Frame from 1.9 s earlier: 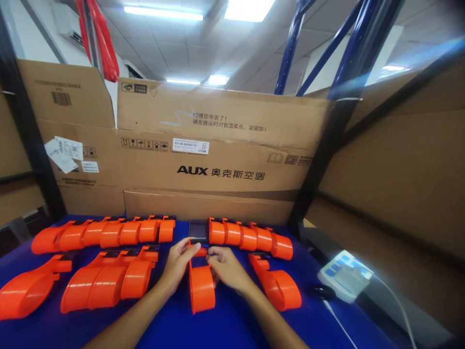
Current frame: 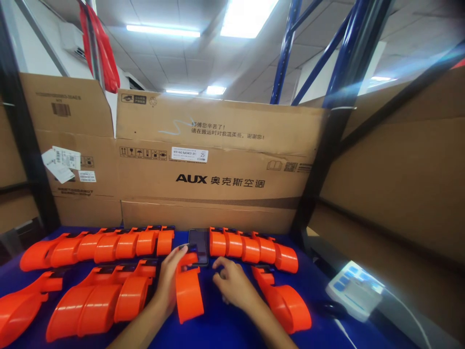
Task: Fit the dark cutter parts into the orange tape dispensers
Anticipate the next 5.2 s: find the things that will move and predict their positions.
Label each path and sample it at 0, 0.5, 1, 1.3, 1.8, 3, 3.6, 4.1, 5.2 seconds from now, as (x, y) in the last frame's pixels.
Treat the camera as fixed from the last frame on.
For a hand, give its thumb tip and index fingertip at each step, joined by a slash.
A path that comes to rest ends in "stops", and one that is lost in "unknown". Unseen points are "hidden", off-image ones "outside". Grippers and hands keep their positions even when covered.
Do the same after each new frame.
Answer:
orange tape dispenser: (188, 289) (193, 297) (194, 300) (201, 304) (200, 310) (195, 311) (197, 319) (189, 303) (192, 313)
dark cutter part: (190, 248) (193, 250) (194, 250) (198, 253) (198, 259) (195, 256) (198, 259) (192, 253) (200, 260)
left hand: (187, 246)/(188, 246) (192, 250)/(191, 250) (194, 252)/(194, 250) (200, 256)/(200, 253) (205, 261)/(204, 261) (202, 256)/(201, 257) (200, 256)/(203, 258) (192, 248)/(192, 254) (196, 252)/(195, 261)
right hand: (215, 275)/(211, 270) (215, 307)/(206, 306) (209, 267)/(208, 266) (206, 265)/(205, 248) (208, 270)/(203, 252) (209, 277)/(202, 252) (208, 270)/(201, 261) (216, 258)/(216, 270) (205, 267)/(201, 257)

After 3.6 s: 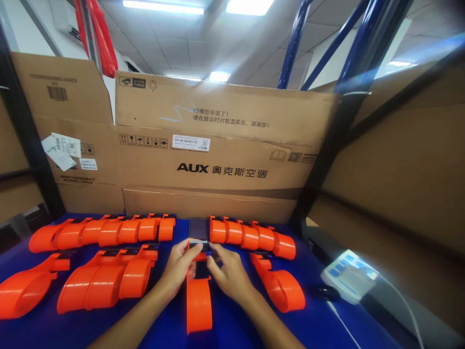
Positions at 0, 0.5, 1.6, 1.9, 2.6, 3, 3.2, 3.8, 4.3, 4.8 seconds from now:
orange tape dispenser: (198, 299) (191, 284) (194, 293) (189, 279) (193, 285) (194, 292) (195, 301) (194, 291) (188, 284) (189, 279)
dark cutter part: (199, 245) (194, 239) (202, 246) (203, 245) (207, 255) hidden hidden hidden hidden hidden
small metal blade: hidden hidden hidden hidden (194, 237) (200, 242) (204, 246) (205, 241) (201, 261) (201, 263)
left hand: (202, 243)/(204, 244) (194, 235)/(193, 240) (198, 238)/(197, 247) (186, 230)/(187, 241) (192, 234)/(189, 245) (198, 238)/(197, 243) (205, 245)/(202, 247) (198, 242)/(195, 242) (191, 236)/(187, 241) (188, 233)/(185, 239)
right hand: (209, 256)/(202, 247) (216, 245)/(217, 256) (206, 253)/(203, 244) (209, 250)/(208, 243) (205, 255)/(203, 253) (207, 242)/(204, 241) (203, 248)/(203, 248) (209, 240)/(208, 241) (202, 257)/(199, 256) (206, 262)/(199, 245)

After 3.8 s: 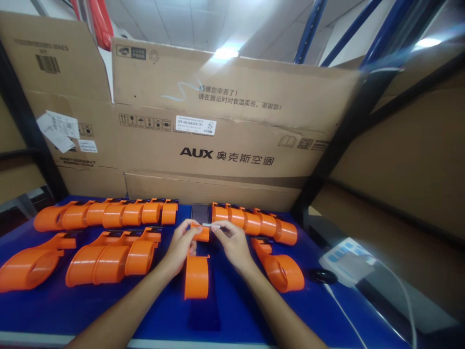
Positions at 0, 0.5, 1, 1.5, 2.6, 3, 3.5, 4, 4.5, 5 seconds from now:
orange tape dispenser: (197, 270) (191, 264) (192, 259) (201, 238) (186, 213) stops
orange tape dispenser: (169, 213) (169, 213) (169, 213) (169, 213) (168, 214) (172, 198) (214, 249) (206, 248) (202, 257) (207, 257)
dark cutter part: (172, 201) (172, 201) (172, 201) (172, 201) hidden hidden (214, 216) (210, 211) (204, 216) (205, 216)
small metal blade: (209, 225) (204, 244) (204, 246) (204, 246) (204, 246) (204, 246) hidden hidden hidden hidden
left hand: (202, 225)/(198, 226) (194, 220)/(190, 225) (191, 217)/(187, 223) (192, 222)/(190, 202) (171, 228)/(186, 197) (172, 210)/(186, 191) (205, 271)/(232, 264) unknown
right hand: (213, 224)/(211, 225) (205, 240)/(202, 240) (209, 244)/(202, 229) (203, 261)/(206, 221) (225, 224)/(220, 219) (226, 222)/(220, 220) (217, 226)/(217, 231) (212, 227)/(211, 228) (210, 232)/(211, 240) (213, 231)/(214, 241)

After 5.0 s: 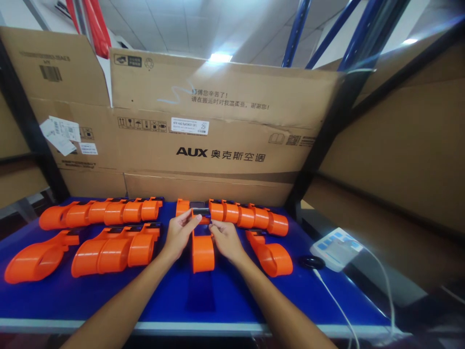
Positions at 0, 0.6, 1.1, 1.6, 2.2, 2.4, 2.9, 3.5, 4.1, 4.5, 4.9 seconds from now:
orange tape dispenser: (203, 248) (186, 247) (191, 250) (197, 258) (200, 262) (199, 262) (196, 260) stops
dark cutter part: (201, 210) (196, 219) (198, 213) (200, 217) (198, 219) (198, 219) stops
left hand: (200, 215)/(199, 211) (188, 210)/(188, 220) (195, 214)/(195, 217) (199, 218)/(198, 216) (204, 222)/(202, 218) (205, 223)/(202, 218) (200, 220)/(199, 218) (201, 219)/(200, 218) (202, 220)/(202, 219) (198, 219)/(197, 217) (199, 220)/(197, 218)
right hand: (209, 224)/(210, 233) (216, 231)/(218, 240) (225, 256)/(225, 258) (210, 225)/(208, 217) (208, 229)/(206, 214) (208, 229)/(203, 212) (207, 232)/(204, 211) (209, 234)/(204, 212) (212, 229)/(206, 215) (220, 219)/(218, 227) (221, 229)/(221, 236)

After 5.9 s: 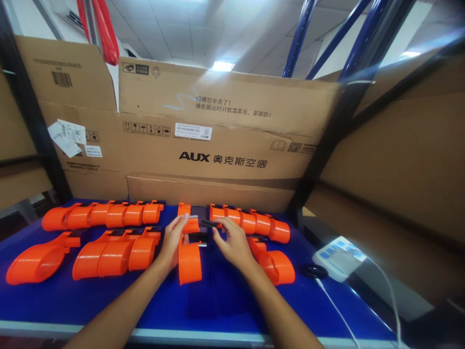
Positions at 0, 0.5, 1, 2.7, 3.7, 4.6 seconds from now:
orange tape dispenser: (190, 258) (193, 260) (193, 261) (182, 259) (202, 237) (171, 208)
dark cutter part: (209, 224) (200, 238) hidden hidden hidden (187, 242)
small metal blade: (191, 217) (193, 218) (193, 219) hidden hidden (189, 249)
left hand: (190, 215)/(191, 221) (192, 217)/(190, 223) (194, 218)/(191, 224) (186, 213)/(184, 222) (186, 217)/(188, 206) (174, 218)/(174, 199)
right hand: (214, 229)/(211, 223) (197, 239)/(199, 239) (204, 229)/(205, 233) (195, 250)/(196, 253) (211, 243)/(203, 222) (227, 222)/(209, 227)

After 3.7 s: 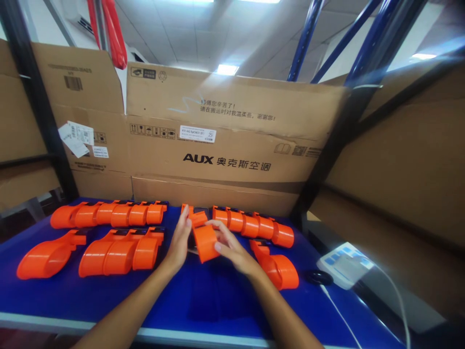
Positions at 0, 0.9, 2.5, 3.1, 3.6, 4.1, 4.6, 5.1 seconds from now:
orange tape dispenser: (205, 239) (174, 209) (172, 215) stops
orange tape dispenser: (147, 250) (147, 250) (147, 250) (147, 250) (147, 250) (147, 250) (152, 254) (208, 261)
left hand: (189, 218)/(190, 208) (176, 219)/(177, 200) unknown
right hand: (214, 245)/(206, 224) (230, 224)/(211, 229) (233, 223)/(214, 234) (236, 220)/(218, 234) (237, 220)/(219, 234) (238, 220)/(218, 233) (233, 221)/(215, 232) (214, 232)/(209, 221)

